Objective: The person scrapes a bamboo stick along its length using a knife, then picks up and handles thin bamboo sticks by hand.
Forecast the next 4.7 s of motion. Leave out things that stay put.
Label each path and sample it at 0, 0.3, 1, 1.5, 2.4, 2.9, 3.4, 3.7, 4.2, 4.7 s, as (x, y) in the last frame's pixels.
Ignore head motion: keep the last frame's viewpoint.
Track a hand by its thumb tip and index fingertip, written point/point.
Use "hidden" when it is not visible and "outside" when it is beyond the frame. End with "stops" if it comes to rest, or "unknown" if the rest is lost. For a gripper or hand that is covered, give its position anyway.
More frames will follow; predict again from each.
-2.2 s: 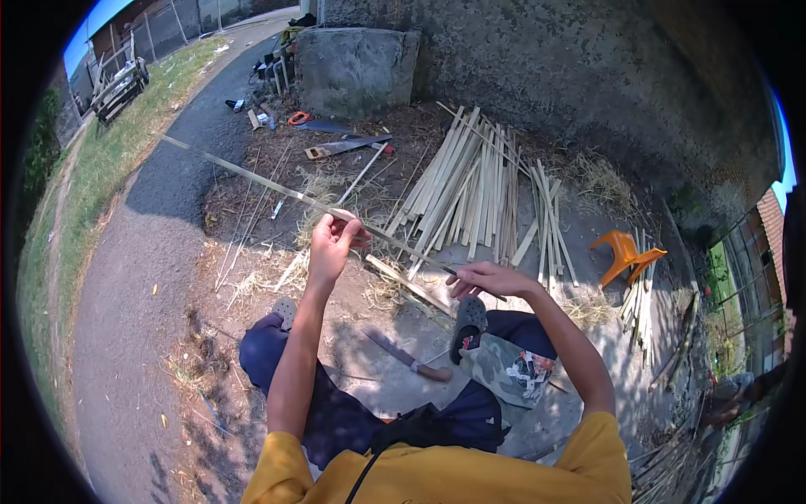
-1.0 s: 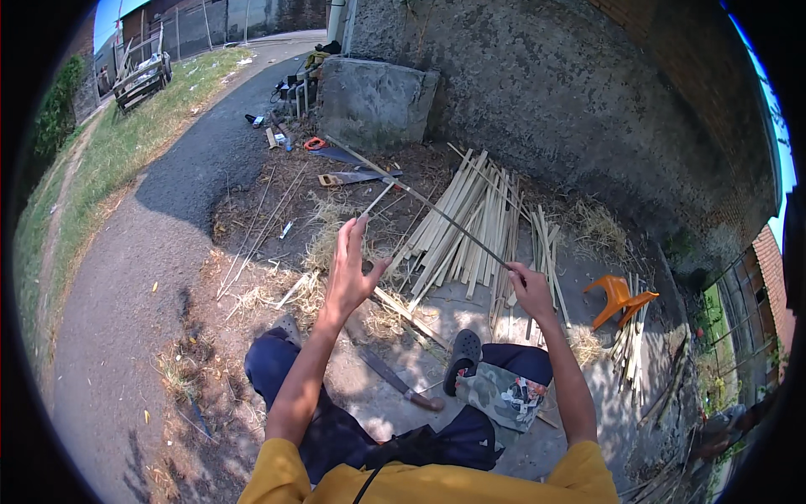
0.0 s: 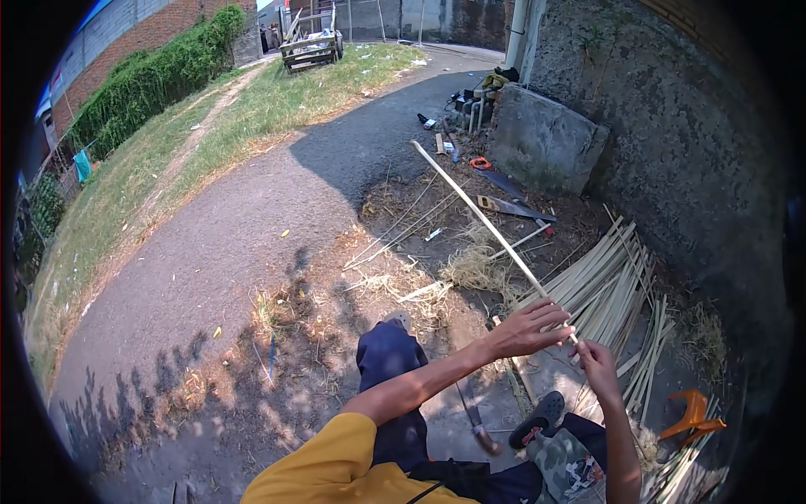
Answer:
long thin bamboo strip: (501, 241) (651, 255) (684, 300) (780, 258) (646, 362) (525, 308) (463, 295) (480, 296) (548, 302) (664, 305)
large knife with wooden handle: (472, 413) (472, 413) (472, 413) (472, 413) (472, 413) (472, 413) (472, 419) (474, 413) (588, 347) (680, 330)
left hand: (556, 340)/(575, 329) (550, 302)/(550, 273) (530, 279)/(527, 257) (534, 276)/(530, 252) (543, 296)/(539, 267) (504, 308)/(505, 301) (465, 295)/(462, 293) (480, 298)/(480, 295) (514, 307)/(513, 308) (560, 359)/(560, 359)
right hand: (582, 339)/(572, 350) (675, 330)/(666, 344) (710, 365)/(702, 377) (738, 377)/(727, 385) (675, 381)/(669, 395) (598, 315)/(600, 308) (469, 441)/(486, 432) (475, 438)/(489, 429) (579, 364)/(574, 368) (651, 329)/(653, 335)

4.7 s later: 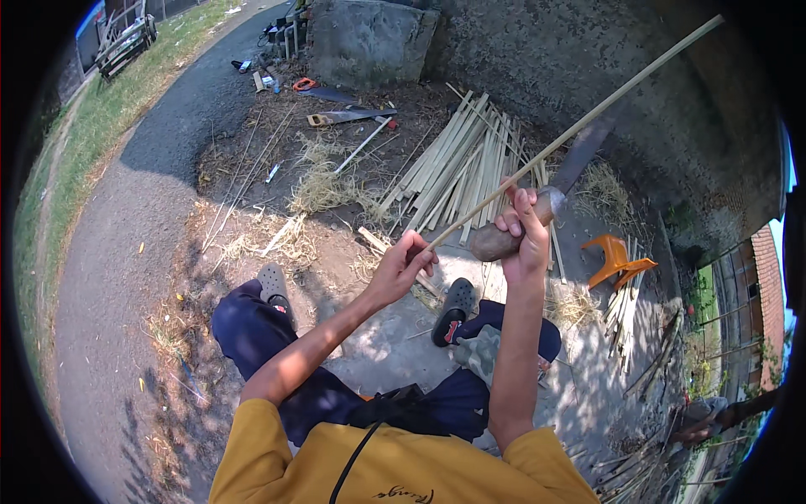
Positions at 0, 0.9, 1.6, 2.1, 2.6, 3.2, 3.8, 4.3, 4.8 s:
long thin bamboo strip: (535, 161) (343, 141) (259, 286) (234, 349) (255, 351) (379, 297) (375, 326) stops
large knife with wooden handle: (560, 184) (434, 181) (395, 285) (389, 303) (415, 293) (433, 270) (383, 313) (375, 336) (374, 338)
left hand: (430, 251)/(431, 252) (335, 118)/(373, 87) (213, 281)/(271, 288) (222, 338)/(208, 336) (257, 375)/(241, 349) (352, 352)/(350, 357) (366, 354)/(374, 358) (375, 356)/(385, 365) (377, 360)/(383, 370)
right hand: (525, 190)/(531, 196) (387, 227)/(409, 218) (409, 334)/(415, 320) (409, 349)/(414, 332) (421, 334)/(421, 328) (445, 319)/(448, 312) (407, 340)/(420, 337) (401, 360)/(411, 355) (402, 365)/(406, 362)

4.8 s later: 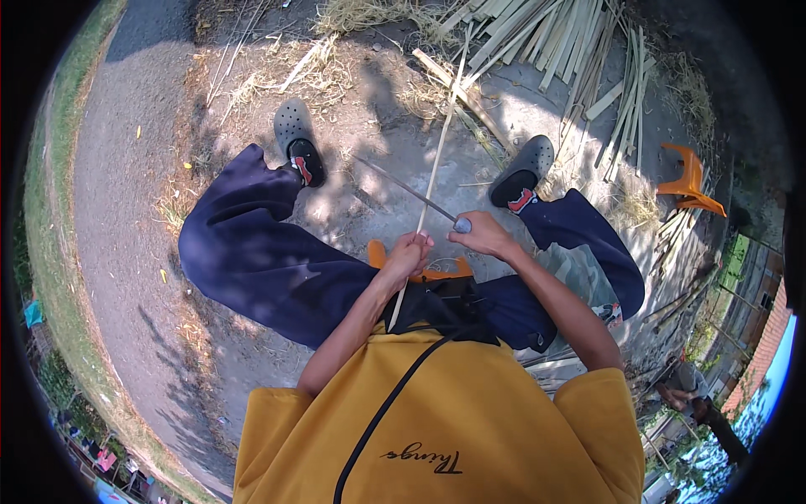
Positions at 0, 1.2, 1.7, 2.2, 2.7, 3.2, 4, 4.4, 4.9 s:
long thin bamboo strip: (431, 185) (426, 178) (424, 190) (418, 189) (419, 184) (419, 191) (423, 198) (420, 201) (402, 201)
large knife with wooden handle: (424, 200) (403, 197) (402, 192) (391, 188) (399, 186) (409, 176) (404, 153) (413, 144) (415, 138)
left hand: (424, 227)/(431, 241) (419, 217)/(420, 230) (418, 236)/(419, 249) (413, 230)/(413, 244) (414, 233)/(414, 246) (415, 235)/(415, 248) (413, 252)/(414, 263) (408, 259)/(411, 271) (389, 260)/(388, 267)
right hand: (454, 237)/(459, 230) (440, 225)/(443, 215) (438, 219)/(442, 214) (426, 218)/(430, 212) (433, 213)/(437, 207) (441, 201)/(445, 197) (438, 188)/(442, 182) (444, 177)/(448, 171) (449, 167)/(452, 161)

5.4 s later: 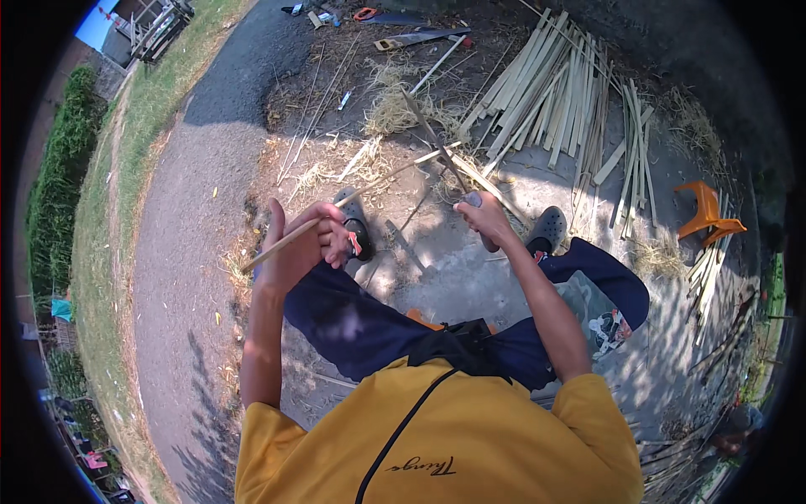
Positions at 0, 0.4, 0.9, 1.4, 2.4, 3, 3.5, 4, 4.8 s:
long thin bamboo strip: (353, 197) (349, 84) (455, 58) (413, 69) (463, 84) (448, 85) (417, 51) (413, 61) (401, 61)
large knife with wooden handle: (453, 170) (512, 148) (502, 179) (464, 200) (445, 185) (434, 199) (477, 188) (499, 189) (464, 197)
left hand: (284, 193)/(346, 216) (330, 29)/(367, 71) outside outside outside outside (424, 39)/(436, 23) (425, 73)/(424, 58) (416, 40)/(413, 91)
right hand: (459, 204)/(468, 209) (496, 194)/(505, 202) (485, 234)/(490, 242) (456, 246)/(453, 260) (452, 205)/(434, 238) (439, 213)/(426, 242) (470, 206)/(466, 232) (488, 211)/(485, 232) (468, 220)/(459, 248)

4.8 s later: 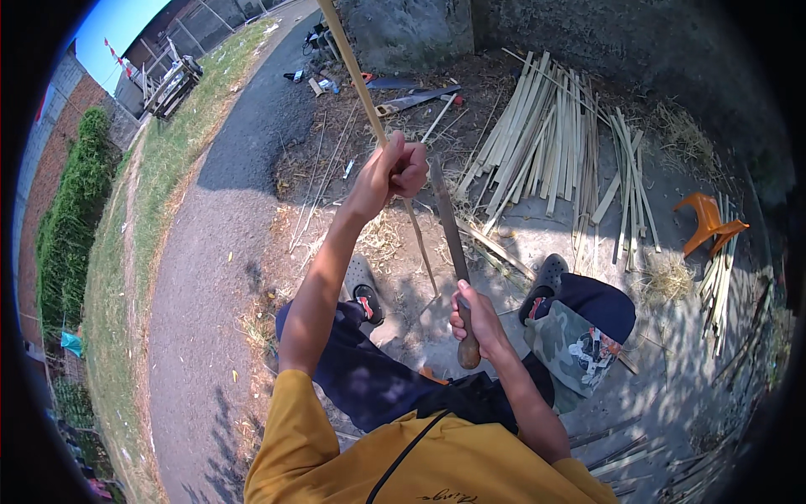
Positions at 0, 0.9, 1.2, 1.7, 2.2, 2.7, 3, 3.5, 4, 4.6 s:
long thin bamboo strip: (387, 146) (376, 146) (370, 149) (360, 151) (372, 162) (359, 166) (354, 168) (347, 164) (344, 170) (338, 172)
large knife with wooden handle: (458, 258) (430, 247) (427, 246) (424, 265) (458, 255) (431, 251) (402, 255) (407, 259) (401, 251) (404, 264)
left hand: (397, 126)/(400, 171) (373, 125)/(396, 168) (365, 128)/(389, 168) (351, 129)/(378, 169) (376, 153)/(394, 151) (358, 165)/(376, 175) (341, 166)/(371, 186) (332, 160)/(358, 191) (327, 160)/(353, 192) (316, 160)/(345, 189)
right hand: (463, 278)/(457, 304) (432, 263)/(421, 290) (430, 265)/(420, 293) (425, 279)/(420, 305) (445, 278)/(452, 295) (420, 280)/(425, 296) (394, 285)/(401, 301) (399, 293)/(406, 305) (397, 288)/(404, 300) (400, 294)/(404, 302)

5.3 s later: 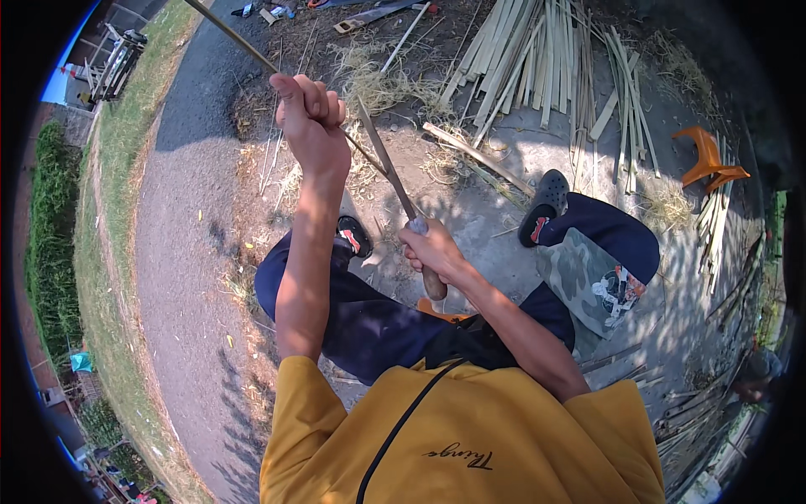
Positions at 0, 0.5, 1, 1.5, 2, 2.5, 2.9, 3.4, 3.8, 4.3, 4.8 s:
long thin bamboo strip: (302, 96) (311, 98) (276, 103) (281, 116) (288, 104) (289, 102) (276, 108) (284, 110) (293, 101) (294, 104) (294, 110)
large knife with wooden handle: (404, 200) (424, 181) (385, 196) (376, 196) (390, 203) (402, 209) (386, 196) (396, 191) (417, 202) (436, 223) (427, 208)
left hand: (267, 76)/(311, 108) (271, 75)/(315, 103) (256, 97)/(302, 127) (244, 103)/(296, 128) (253, 91)/(302, 120) (253, 91)/(298, 122) (246, 94)/(290, 122) (256, 91)/(301, 120) (272, 82)/(315, 114) stops
right hand: (401, 232)/(407, 238) (422, 207)/(428, 213) (389, 235)/(397, 241) (381, 238)/(388, 247) (386, 234)/(395, 245) (402, 236)/(409, 242) (392, 228)/(402, 237) (398, 225)/(406, 230) (423, 232)/(427, 234) (443, 253)/(446, 255) (428, 246)/(431, 244)

